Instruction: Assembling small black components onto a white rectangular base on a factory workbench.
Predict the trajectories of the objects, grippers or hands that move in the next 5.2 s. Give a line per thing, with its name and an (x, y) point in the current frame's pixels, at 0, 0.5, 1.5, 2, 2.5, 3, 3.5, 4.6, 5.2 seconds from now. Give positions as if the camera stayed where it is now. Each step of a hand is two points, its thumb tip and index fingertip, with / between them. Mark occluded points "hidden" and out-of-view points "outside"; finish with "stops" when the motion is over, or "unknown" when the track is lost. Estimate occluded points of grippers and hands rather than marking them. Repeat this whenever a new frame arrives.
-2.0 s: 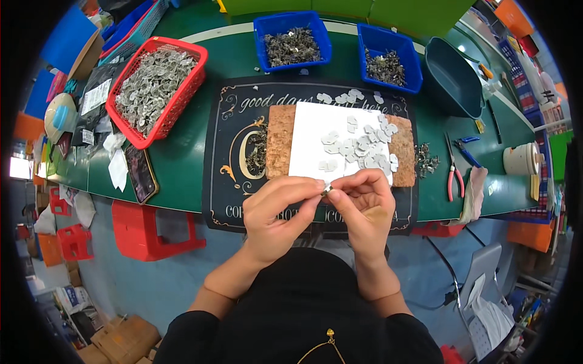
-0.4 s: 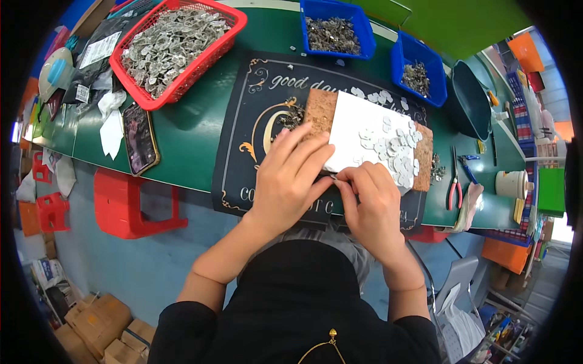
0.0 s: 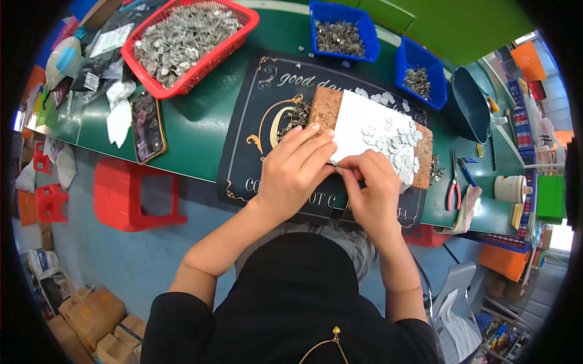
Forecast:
small white flat piece: (334, 166) (354, 180) (334, 169) (327, 176) (329, 183) (327, 186) (333, 181) (334, 163) (332, 171)
left hand: (328, 166)/(333, 144) (282, 101)/(291, 94) (320, 160)/(308, 153) (322, 179)/(327, 163) (322, 188)/(323, 173) (322, 188)/(323, 177) (324, 191)/(326, 171) (326, 165)/(328, 147) (175, 77)/(172, 72)
right hand: (346, 169)/(347, 167) (358, 185)/(360, 173) (337, 180)/(339, 170) (336, 187)/(340, 175) (337, 194)/(341, 183) (334, 197)/(338, 188) (347, 186)/(350, 181) (344, 171)/(346, 165) (447, 165)/(448, 158)

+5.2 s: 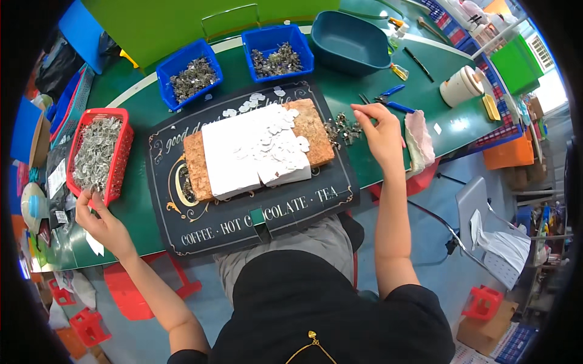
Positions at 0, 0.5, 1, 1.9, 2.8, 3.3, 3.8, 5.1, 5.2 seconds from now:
small white flat piece: hidden hidden hidden hidden (224, 139) (237, 174) (217, 195) (187, 249) (185, 248)
small dark metal clip: hidden hidden hidden hidden (334, 135) (263, 175) (225, 199) (360, 272) (302, 252)
left hand: (99, 192)/(97, 189) (229, 209)/(221, 199) (238, 194)/(222, 174) (105, 156)/(98, 145) (217, 145)/(220, 136) (232, 181)/(236, 169) (213, 192)/(229, 180) (170, 247)/(201, 250) (169, 247)/(200, 249)
right hand: (361, 114)/(359, 106) (239, 210)/(232, 198) (245, 191)/(238, 186) (349, 118)/(355, 110) (341, 130)/(340, 131) (268, 178)/(264, 166) (237, 201)/(229, 194) (356, 256)/(347, 278) (337, 271)/(322, 276)

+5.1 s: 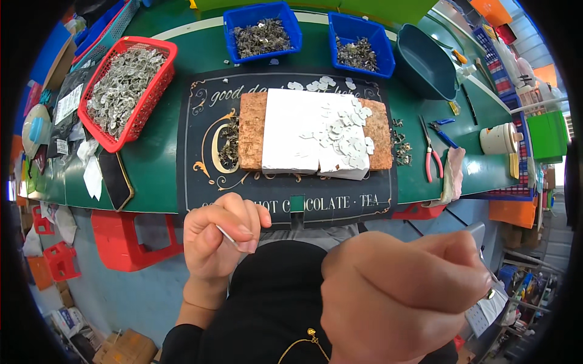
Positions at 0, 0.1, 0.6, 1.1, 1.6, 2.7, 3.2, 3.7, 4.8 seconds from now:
small white flat piece: (226, 236) (224, 234) (272, 190) (272, 188) (277, 192) (280, 193) (275, 172) (272, 168) (256, 165)
small dark metal clip: (489, 293) (433, 275) (275, 208) (277, 195) hidden (280, 197) hidden hidden hidden
left hand: (204, 230)/(243, 240) (202, 230)/(241, 238) (265, 194)/(275, 177) (271, 198)/(275, 176) (270, 200)/(279, 181) (270, 202)/(272, 188) (272, 176)/(269, 146) (251, 165)/(248, 140) (244, 175)/(236, 164)
right hand: (486, 281)/(479, 298) (464, 293)/(457, 298) (285, 205)/(283, 203) (285, 196)/(280, 191) (284, 200)/(283, 195) (278, 207)/(284, 195) (288, 177)/(286, 175) (288, 172)/(287, 168) (266, 176)/(262, 162)

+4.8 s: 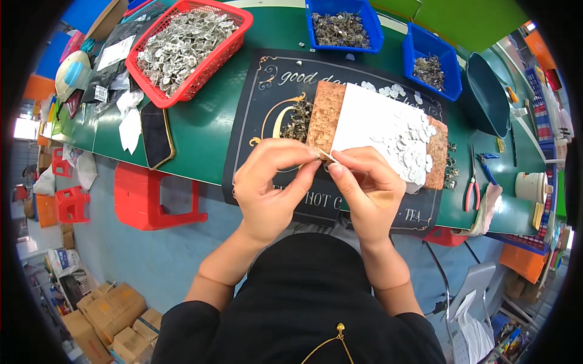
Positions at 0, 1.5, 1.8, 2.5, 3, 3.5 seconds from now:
small white flat piece: (327, 156) (328, 173) (340, 184) (338, 165) stops
left hand: (310, 162)/(308, 149) (319, 174)/(319, 164) (328, 195)/(333, 177) (333, 172)/(331, 153) (332, 173)/(339, 153) (333, 173)/(341, 153)
right hand: (334, 168)/(334, 154) (332, 180)/(332, 171) (345, 188)/(346, 181) (350, 173)/(351, 166) stops

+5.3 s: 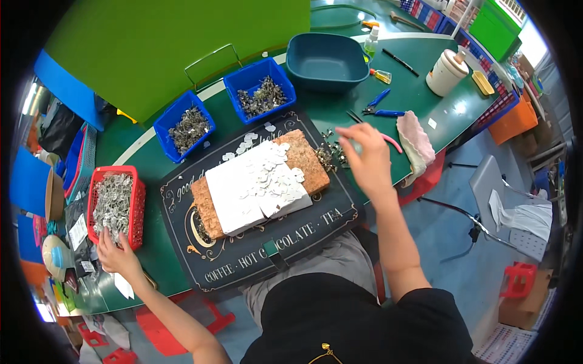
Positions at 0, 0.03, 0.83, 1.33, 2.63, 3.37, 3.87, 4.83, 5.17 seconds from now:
small white flat piece: hidden hidden hidden (241, 192) (231, 235) (238, 247) (248, 253) (239, 228) (244, 240)
small dark metal clip: hidden hidden hidden (263, 194) hidden (240, 250) (251, 257) hidden hidden
left hand: (116, 233)/(107, 231) (116, 231)/(109, 229) (250, 173)/(249, 161) (233, 195)/(233, 186) (231, 243)/(221, 240) (236, 250)/(225, 245) (247, 257)/(239, 253) (240, 229)/(223, 212) (194, 213)/(192, 207)
right hand: (338, 146)/(334, 133) (343, 140)/(338, 127) (348, 131)/(349, 122) (268, 194)/(266, 185) (237, 236)/(236, 227) (242, 258)/(243, 246) (255, 260)/(252, 251) (251, 225)/(245, 225) (252, 240)/(244, 235)

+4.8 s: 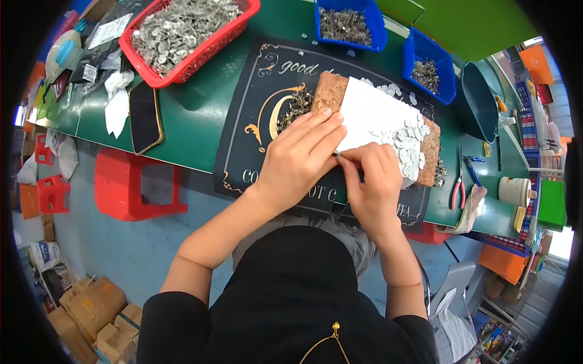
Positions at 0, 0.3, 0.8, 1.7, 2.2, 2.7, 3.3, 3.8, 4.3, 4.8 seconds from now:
small white flat piece: (337, 155) (342, 173) (346, 161) (346, 158) (336, 157) (329, 157) (342, 168) (342, 173) (341, 162) (342, 159)
left hand: (331, 155)/(339, 127) (286, 97)/(290, 91) (289, 103)/(288, 94) (319, 161)/(316, 143) (323, 165)/(334, 158) (315, 158)/(321, 152) (335, 174)/(334, 161) (334, 181)/(331, 166) (331, 175)/(339, 146) (333, 165)/(340, 146)
right hand: (348, 161)/(350, 159) (347, 178)/(351, 169) (348, 172)/(353, 160) (345, 166)/(348, 156) (341, 165)/(340, 160) (331, 170)/(337, 161) (347, 175)/(349, 169) (344, 185)/(352, 172) (350, 169)/(356, 166) (355, 165)/(361, 161)

